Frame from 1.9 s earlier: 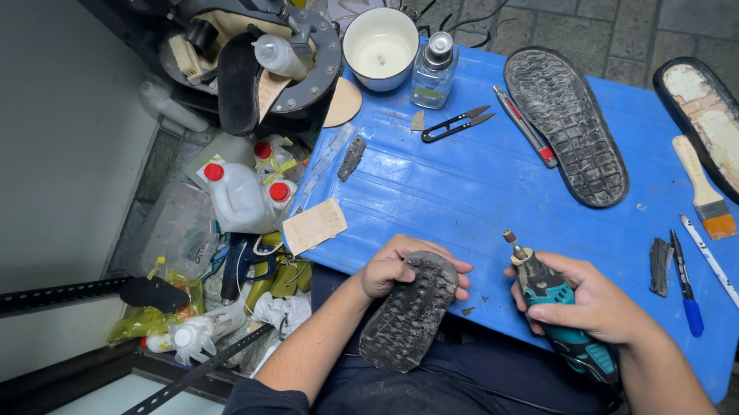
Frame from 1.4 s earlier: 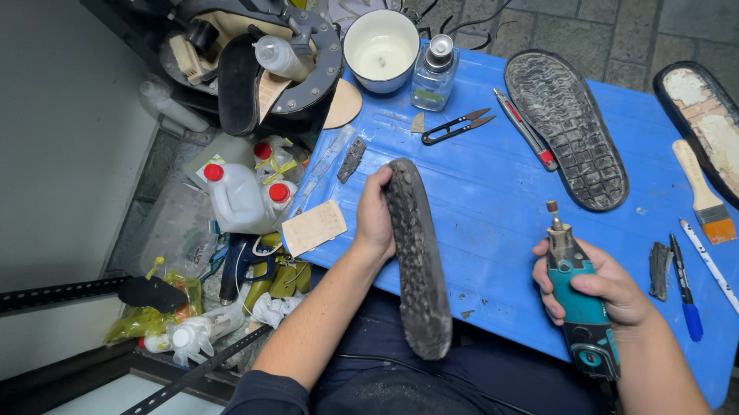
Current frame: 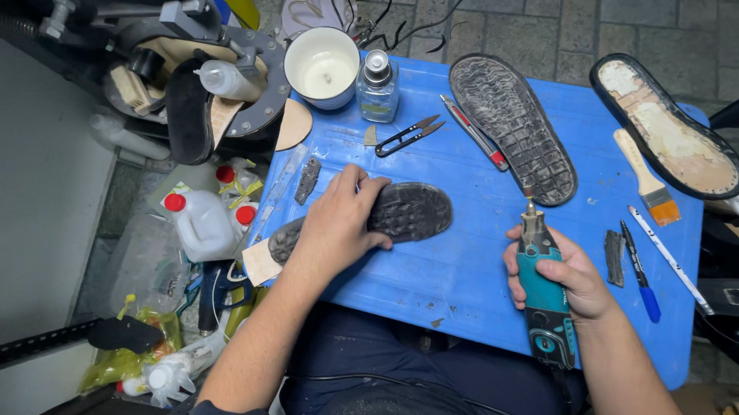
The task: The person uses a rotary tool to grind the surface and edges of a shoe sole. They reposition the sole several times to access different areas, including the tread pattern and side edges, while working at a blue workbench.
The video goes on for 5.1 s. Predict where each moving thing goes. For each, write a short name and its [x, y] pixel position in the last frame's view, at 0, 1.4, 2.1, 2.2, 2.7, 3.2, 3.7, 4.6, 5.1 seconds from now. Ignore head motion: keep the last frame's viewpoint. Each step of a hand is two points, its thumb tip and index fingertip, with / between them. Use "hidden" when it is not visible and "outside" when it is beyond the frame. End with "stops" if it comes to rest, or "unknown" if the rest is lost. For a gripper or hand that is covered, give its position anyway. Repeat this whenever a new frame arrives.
black rubber shoe sole with studded tread: [375, 217] [445, 249] [434, 216] [433, 215] [426, 217] [427, 220] [427, 220] [427, 214] [432, 209]
teal and black rotary tool: [543, 288] [560, 278] [525, 295] [513, 291] [491, 277] [484, 286] [483, 283] [482, 287] [510, 267]
left hand: [386, 247]/[385, 179] [479, 242]/[464, 231] [468, 198]/[456, 205] [468, 199]/[462, 210] [464, 197]/[446, 208] [464, 200]/[446, 208] [464, 199]/[445, 207] [456, 187]/[439, 210] [452, 172]/[465, 158]
right hand: [541, 263]/[512, 235] [566, 242]/[542, 215] [495, 316]/[488, 266] [487, 313]/[477, 262] [466, 297]/[460, 247] [464, 308]/[453, 258] [460, 306]/[452, 259] [463, 310]/[450, 261] [484, 284]/[482, 234]

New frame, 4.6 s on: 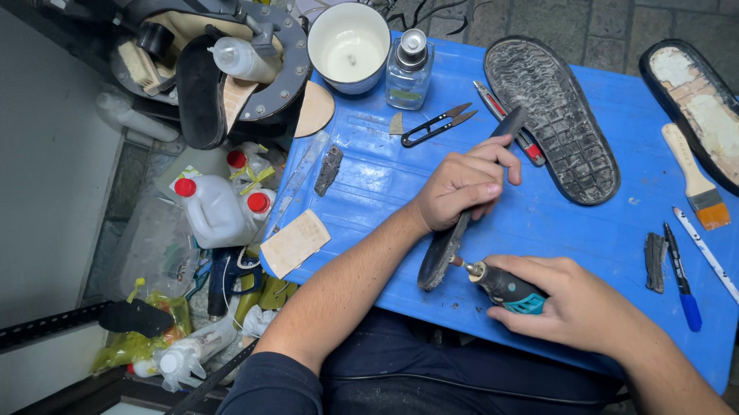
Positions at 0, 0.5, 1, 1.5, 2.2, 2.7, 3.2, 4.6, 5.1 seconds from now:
black rubber shoe sole with studded tread: [462, 216] [467, 210] [468, 200] [467, 200] [443, 219] stops
teal and black rotary tool: [517, 295] [547, 274] [583, 276] [563, 284] [514, 268] [505, 266] stops
left hand: [497, 189]/[474, 212] [492, 171]/[506, 155] [498, 158]/[500, 176] [502, 156]/[497, 156] [503, 169]/[480, 194] [498, 173]/[478, 192] stops
right hand: [496, 318]/[482, 265] [518, 290]/[516, 237] [564, 281]/[547, 231] [535, 294]/[528, 238] [491, 284]/[491, 231] [482, 282]/[483, 227] [484, 292]/[476, 237] [484, 279]/[485, 229] [480, 280]/[482, 229]

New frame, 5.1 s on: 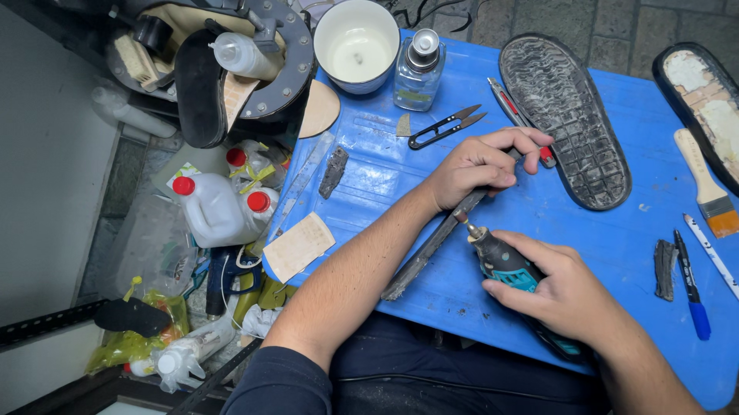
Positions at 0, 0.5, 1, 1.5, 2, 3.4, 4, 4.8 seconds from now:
teal and black rotary tool: [515, 277] [500, 290] [512, 283] [499, 291] [499, 295] [499, 293] [489, 291] [483, 298]
right hand: [489, 288]/[491, 235] [480, 305]/[478, 251] [485, 295]/[483, 242] [477, 309]/[472, 254] [478, 316]/[470, 260] [477, 311]/[476, 253] [467, 310]/[470, 255] [463, 319]/[462, 263]

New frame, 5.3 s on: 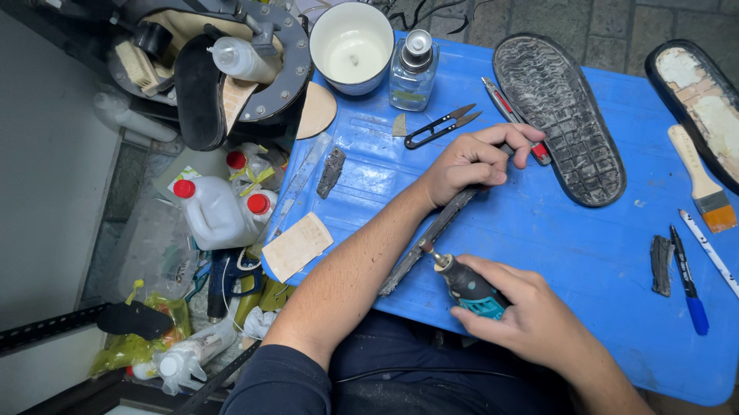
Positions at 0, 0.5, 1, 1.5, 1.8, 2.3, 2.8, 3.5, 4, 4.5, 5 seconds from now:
teal and black rotary tool: [476, 296] [495, 284] [504, 280] [517, 273] [536, 262] [536, 258] [525, 264] [531, 264] [528, 267] stops
left hand: [494, 181]/[480, 188] [494, 182]/[481, 189] [505, 191]/[496, 195] [506, 179]/[489, 195] [508, 158]/[512, 191] [506, 141]/[525, 176] [510, 141]/[511, 185] [515, 143]/[505, 188] [516, 145]/[509, 188] [516, 148]/[502, 189] [514, 146]/[513, 183]
right hand: [458, 316]/[460, 260] [471, 297]/[475, 245] [481, 297]/[482, 240] [493, 286]/[500, 233] [510, 272]/[521, 221] [511, 269]/[522, 218] [501, 280]/[507, 228] [507, 282]/[511, 231] [500, 283]/[509, 233] [499, 286]/[501, 233] [501, 282]/[508, 231]

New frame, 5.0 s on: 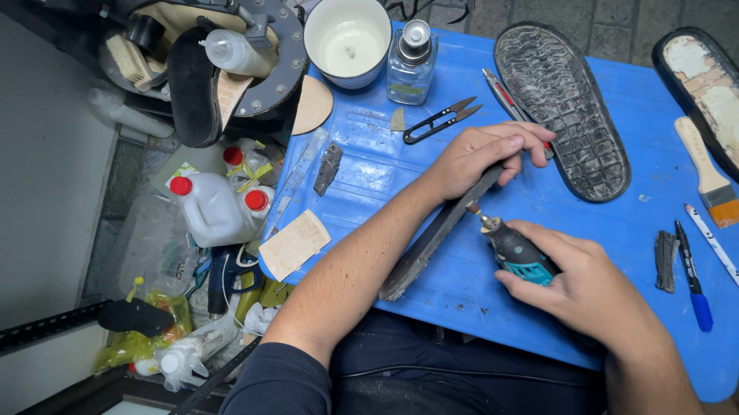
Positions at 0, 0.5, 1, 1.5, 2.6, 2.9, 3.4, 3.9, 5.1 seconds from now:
black rubber shoe sole with studded tread: [445, 222] [442, 205] [418, 191] [418, 191] [461, 202] [467, 195] [487, 153] [511, 169] [498, 168]
teal and black rotary tool: [527, 264] [585, 256] [599, 251] [595, 251] [592, 243] [585, 244] [585, 247] [591, 246] [546, 261]
black thread snips: [441, 120] [413, 132] [413, 118] stops
left hand: [518, 140]/[517, 178] [492, 124]/[501, 138] [484, 262]/[500, 251] [523, 395]/[541, 385] [470, 280]/[419, 197] [457, 244]/[441, 205] [457, 223]/[462, 191] [507, 198]/[513, 198] [519, 155]/[507, 188]
right hand: [503, 279]/[510, 227] [584, 243]/[548, 197] [623, 230]/[588, 190] [617, 230]/[585, 189] [616, 221]/[586, 180] [605, 220]/[577, 182] [601, 219]/[570, 174] [611, 219]/[579, 183] [514, 282]/[519, 229]

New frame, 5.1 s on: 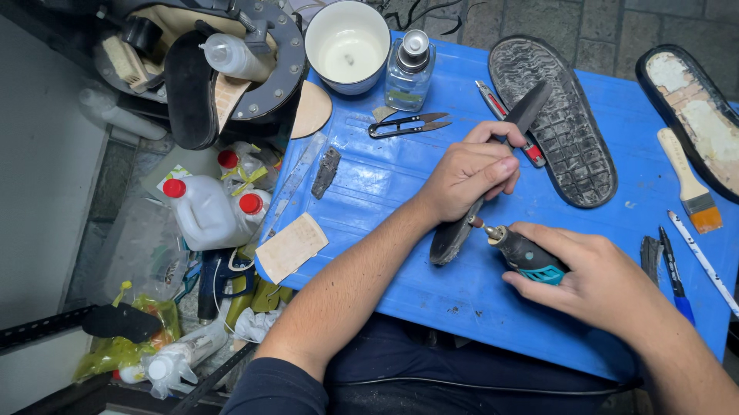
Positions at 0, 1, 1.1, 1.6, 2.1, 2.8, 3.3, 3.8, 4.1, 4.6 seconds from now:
teal and black rotary tool: [536, 263] [531, 260] [530, 260] [529, 261] [515, 281] [514, 281] [520, 280] [519, 279] [512, 283] [512, 281]
right hand: [506, 283]/[510, 233] [507, 281]/[507, 231] [506, 282]/[506, 233] [500, 282]/[501, 231] [493, 299]/[491, 252] [489, 303]/[489, 251] [495, 300]/[497, 248] [493, 299]/[494, 249] [487, 304]/[487, 252] [492, 299]/[492, 251]

